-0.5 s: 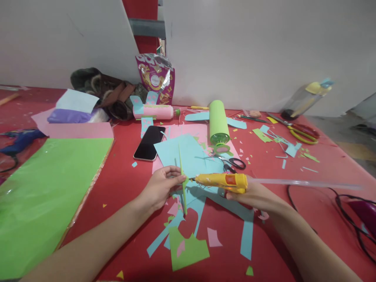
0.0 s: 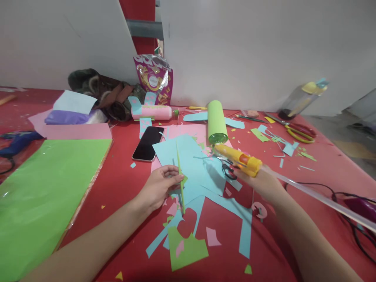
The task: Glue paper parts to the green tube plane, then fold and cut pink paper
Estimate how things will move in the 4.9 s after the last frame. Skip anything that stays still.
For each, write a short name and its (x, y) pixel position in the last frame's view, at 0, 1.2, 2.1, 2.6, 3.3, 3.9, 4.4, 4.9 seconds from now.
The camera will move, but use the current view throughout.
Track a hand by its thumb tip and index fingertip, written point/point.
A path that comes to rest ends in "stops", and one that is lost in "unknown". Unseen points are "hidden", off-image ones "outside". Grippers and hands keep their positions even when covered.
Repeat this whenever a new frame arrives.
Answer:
yellow hot glue gun: (241, 160) (257, 161) stops
thin green paper-wrapped stick: (181, 179) (181, 179) (179, 190) (188, 206) (193, 187) (201, 175) (207, 170) (198, 181)
light blue paper sheet with cutouts: (189, 164) hidden (177, 163) (178, 159) stops
notched green paper scrap: (186, 250) hidden (176, 244) (177, 246) (177, 246) (183, 252) (191, 198) (191, 198)
left hand: (187, 174)/(178, 172) (188, 177)/(178, 172) (189, 181)/(180, 175) (187, 212)/(190, 194) (190, 193)/(192, 192) (177, 230)/(184, 242) (187, 171)/(191, 170) (194, 181)/(193, 184)

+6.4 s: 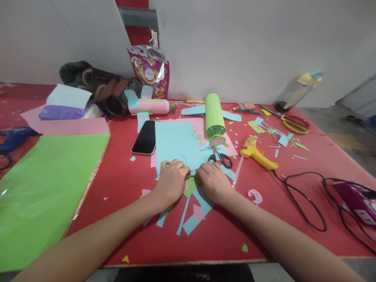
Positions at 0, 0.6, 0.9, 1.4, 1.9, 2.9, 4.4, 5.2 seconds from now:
thin green paper-wrapped stick: (192, 175) (192, 176) (193, 177) (193, 178) (194, 182) (194, 183) (193, 186) (192, 191)
left hand: (185, 173)/(187, 181) (187, 174)/(187, 182) (187, 177)/(189, 185) (185, 180)/(189, 181) (183, 185)/(189, 186) (185, 190)/(190, 186) (184, 200)/(190, 187) (180, 197)/(188, 186)
right hand: (202, 173)/(199, 179) (202, 177)/(197, 176) (203, 184)/(195, 177) (205, 193)/(195, 181) (206, 198)/(198, 195) (201, 200)/(198, 199) (207, 192)/(199, 188) (208, 191)/(198, 191)

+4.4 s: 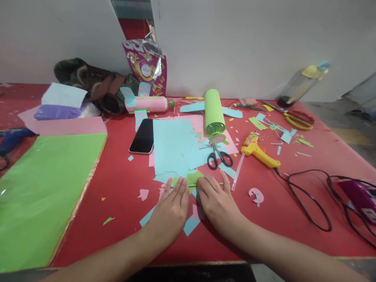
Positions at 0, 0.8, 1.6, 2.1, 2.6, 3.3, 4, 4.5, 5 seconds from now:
thin green paper-wrapped stick: (193, 186) (191, 190) (191, 186) (193, 167) (188, 143) (189, 143) (184, 138) (191, 147) (191, 150)
black-handled scissors: (216, 152) (216, 152) (216, 152) (216, 152) (217, 153) (217, 160) (229, 154) (224, 155) (223, 155)
left hand: (183, 200)/(189, 187) (178, 197)/(187, 186) (181, 188)/(184, 184) (168, 166)/(175, 166) (165, 155)/(172, 158) (165, 154)/(166, 162) (162, 150)/(167, 154) (164, 154)/(168, 158) (166, 156)/(170, 161)
right hand: (206, 192)/(198, 188) (207, 190)/(197, 191) (212, 184)/(204, 188) (218, 167)/(210, 169) (220, 160)/(219, 159) (229, 168)/(225, 168) (224, 160)/(235, 162) (228, 158)/(227, 167) (226, 158)/(228, 167)

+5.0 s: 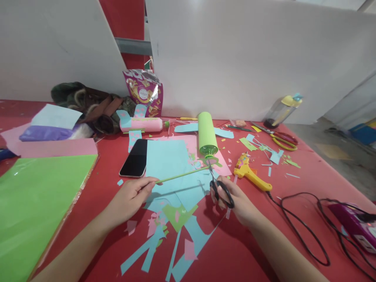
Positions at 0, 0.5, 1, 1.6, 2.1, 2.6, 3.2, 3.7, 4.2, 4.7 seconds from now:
thin green paper-wrapped stick: (183, 174) (182, 175) (181, 180) (173, 212) (130, 262) (143, 256) (187, 189) (172, 161) (178, 173) (179, 175)
black-handled scissors: (214, 182) (213, 182) (217, 180) (208, 189) (203, 195) (197, 204) (226, 178) (211, 184) (210, 187) (209, 187)
left hand: (157, 183)/(161, 186) (155, 184)/(159, 186) (155, 184)/(157, 189) (158, 177)/(157, 184) (177, 205)/(172, 200) (188, 218)/(182, 213) (160, 186)/(160, 194) (145, 174)/(146, 181) (150, 180)/(152, 185) (151, 182)/(153, 187)
right hand: (217, 186)/(220, 193) (213, 186)/(220, 194) (216, 183)/(222, 190) (213, 199)/(213, 196) (196, 214)/(209, 199) (186, 226)/(201, 205) (213, 186)/(229, 182) (215, 192)/(215, 191) (209, 192)/(214, 194) (208, 190)/(214, 195)

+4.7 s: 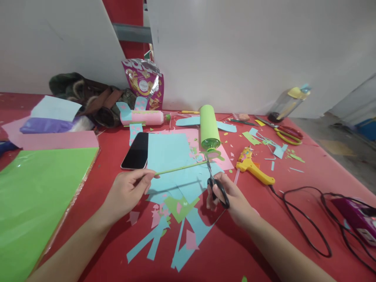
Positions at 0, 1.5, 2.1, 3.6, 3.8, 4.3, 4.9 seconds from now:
thin green paper-wrapped stick: (181, 168) (191, 183) (184, 165) (183, 179) (183, 181) (179, 184) (178, 187)
black-handled scissors: (212, 179) (227, 171) (219, 174) (194, 200) (192, 201) (190, 205) (190, 208)
left hand: (153, 174)/(155, 180) (165, 179)/(161, 195) (165, 178)/(165, 192) (170, 188)/(172, 192) (169, 187)/(173, 193) (173, 190)/(170, 200) (174, 191)/(169, 205)
right hand: (211, 183)/(216, 188) (215, 180)/(229, 175) (220, 180)/(222, 181) (193, 208)/(199, 205) (190, 209)/(198, 207) (187, 211)/(196, 210) (187, 215)/(197, 215)

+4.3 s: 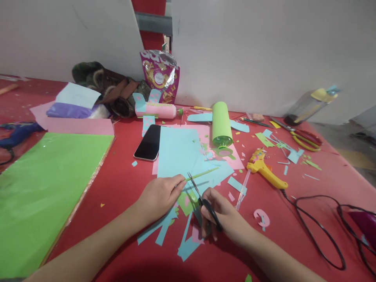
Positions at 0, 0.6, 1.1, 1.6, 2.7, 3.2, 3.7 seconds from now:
thin green paper-wrapped stick: (190, 179) (189, 182) (190, 181) (191, 184) (193, 186) (199, 201) (197, 199)
black-handled scissors: (201, 199) (201, 202) (202, 202) (203, 201) (211, 179) stops
left hand: (184, 183)/(180, 192) (185, 185)/(179, 197) (187, 184)/(181, 197) (189, 187)/(182, 199) (190, 189)/(185, 201) (197, 202)/(190, 207) (196, 201)/(194, 204)
right hand: (199, 205)/(205, 205) (198, 208)/(206, 210) (198, 207)/(215, 209) (199, 204)/(212, 210) (213, 190)/(215, 184) (202, 200)/(199, 202) (208, 200)/(201, 204)

